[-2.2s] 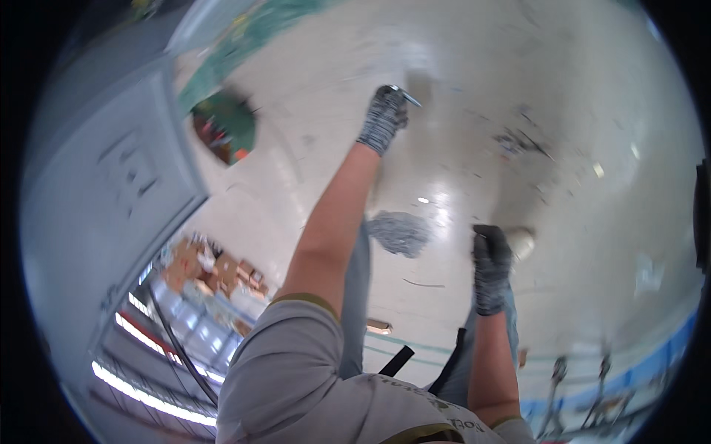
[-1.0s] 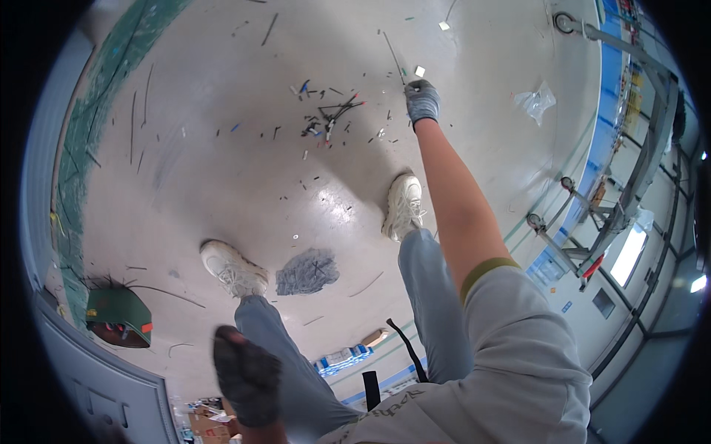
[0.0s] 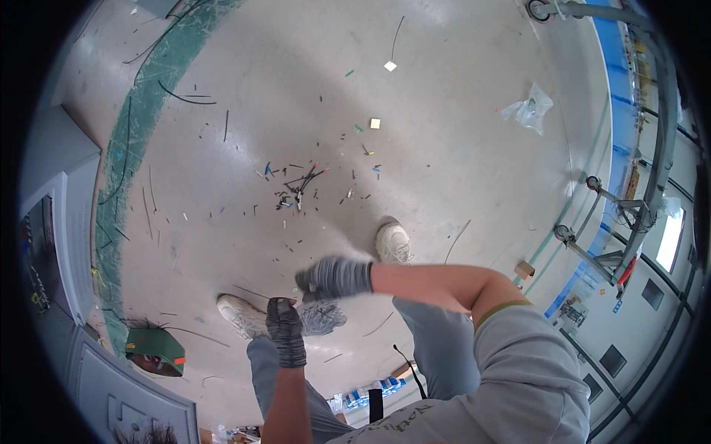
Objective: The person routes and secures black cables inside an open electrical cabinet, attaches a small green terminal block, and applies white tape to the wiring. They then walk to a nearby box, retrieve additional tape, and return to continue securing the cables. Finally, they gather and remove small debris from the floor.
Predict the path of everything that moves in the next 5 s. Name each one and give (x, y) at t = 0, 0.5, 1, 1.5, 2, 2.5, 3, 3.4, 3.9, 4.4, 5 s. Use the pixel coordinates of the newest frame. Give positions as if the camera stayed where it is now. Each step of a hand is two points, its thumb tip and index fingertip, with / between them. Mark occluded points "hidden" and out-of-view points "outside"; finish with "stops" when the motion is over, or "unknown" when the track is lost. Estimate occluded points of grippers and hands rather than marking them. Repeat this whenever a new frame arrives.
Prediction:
bunch of black cable ties: (260, 295) (259, 315) (258, 336) (258, 357) outside outside outside outside outside outside outside
single black cable tie: (397, 37) (373, 111) (338, 237) (309, 359) hidden hidden hidden hidden hidden hidden hidden
left hand: (281, 301)/(290, 304) (264, 323)/(274, 327) (285, 309)/(297, 309) (270, 366)/(281, 366) outside outside outside outside outside outside outside
right hand: (311, 275)/(307, 267) (389, 57)/(397, 60) (337, 217)/(334, 205) (323, 382)/(323, 380) outside unknown

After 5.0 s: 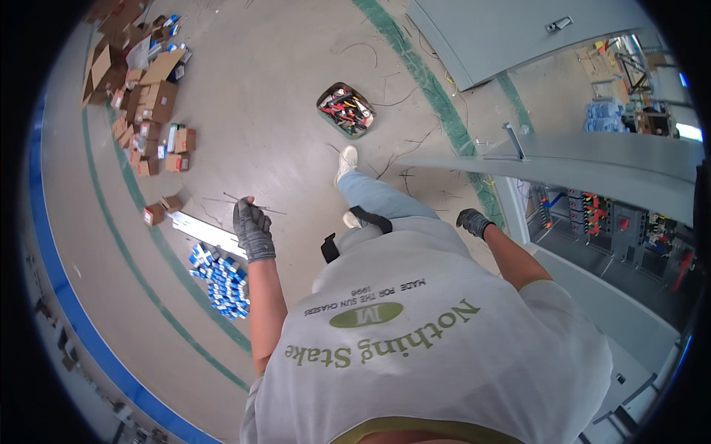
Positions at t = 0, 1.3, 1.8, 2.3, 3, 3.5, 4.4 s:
bunch of black cable ties: (253, 205) (180, 32) outside outside (340, 39) (342, 46) (361, 12)
left hand: (242, 202)/(251, 202) (178, 26)/(183, 29) outside outside (342, 39)/(340, 43) (343, 43)/(342, 47) (365, 12)/(359, 15)
right hand: (460, 227)/(456, 226) (339, 93)/(339, 96) (350, 80)/(349, 83) (375, 72)/(375, 76) (381, 86)/(383, 90) (370, 84)/(370, 88) (362, 35)/(359, 36)

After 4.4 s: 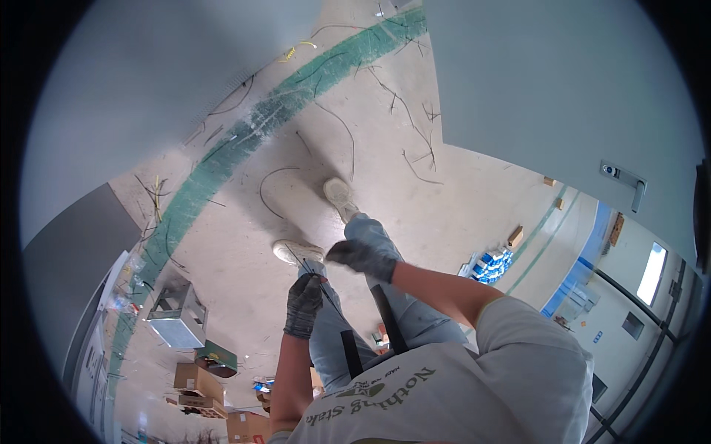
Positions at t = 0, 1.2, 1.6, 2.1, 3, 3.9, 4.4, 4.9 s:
bunch of black cable ties: (317, 283) (345, 181) (331, 167) (354, 162) (349, 168) (345, 179) (356, 263) (380, 368)
left hand: (315, 278)/(322, 281) (339, 178)/(344, 183) (332, 164)/(333, 170) (348, 157)/(352, 163) (348, 166)/(353, 171) (347, 175)/(345, 176) (351, 256)/(354, 254) (379, 359)/(382, 351)
right hand: (340, 253)/(338, 255) (357, 82)/(357, 83) (336, 160)/(336, 160) (385, 105)/(384, 105) (404, 43)/(408, 42) (355, 159)/(355, 157) (360, 250)/(360, 249) (399, 375)/(399, 365)

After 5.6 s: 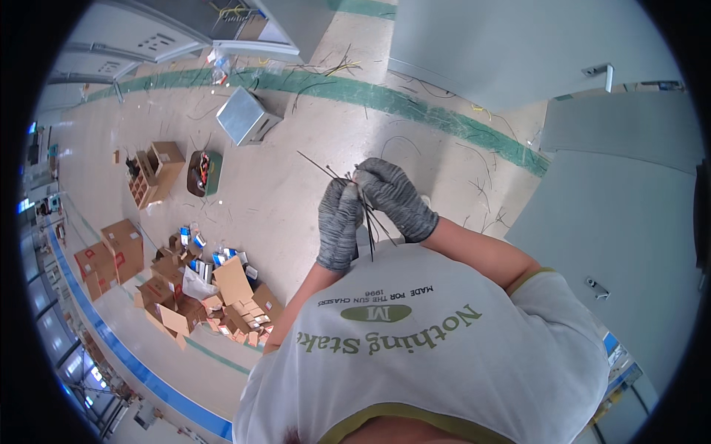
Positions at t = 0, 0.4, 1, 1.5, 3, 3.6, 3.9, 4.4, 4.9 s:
bunch of black cable ties: (350, 191) (206, 223) (172, 238) (168, 250) (138, 184) hidden hidden hidden hidden
small bunch of black cable ties: (369, 216) (292, 168) (225, 125) (167, 137) (113, 107) (116, 121) (115, 123) stops
left hand: (352, 187)/(357, 196) (196, 218)/(202, 218) (163, 235)/(166, 233) (163, 253)/(165, 250) (135, 181)/(139, 181) (143, 187)/(147, 187) (152, 190)/(156, 192) (141, 193)/(141, 189) (144, 192)/(143, 184)
right hand: (361, 181)/(357, 184) (355, 124)/(359, 132) (213, 103)/(217, 106) (157, 125)/(160, 126) (110, 102)/(110, 102) (118, 118)/(119, 118) (117, 120)/(117, 120) (116, 123)/(116, 124) (116, 126)/(116, 125)

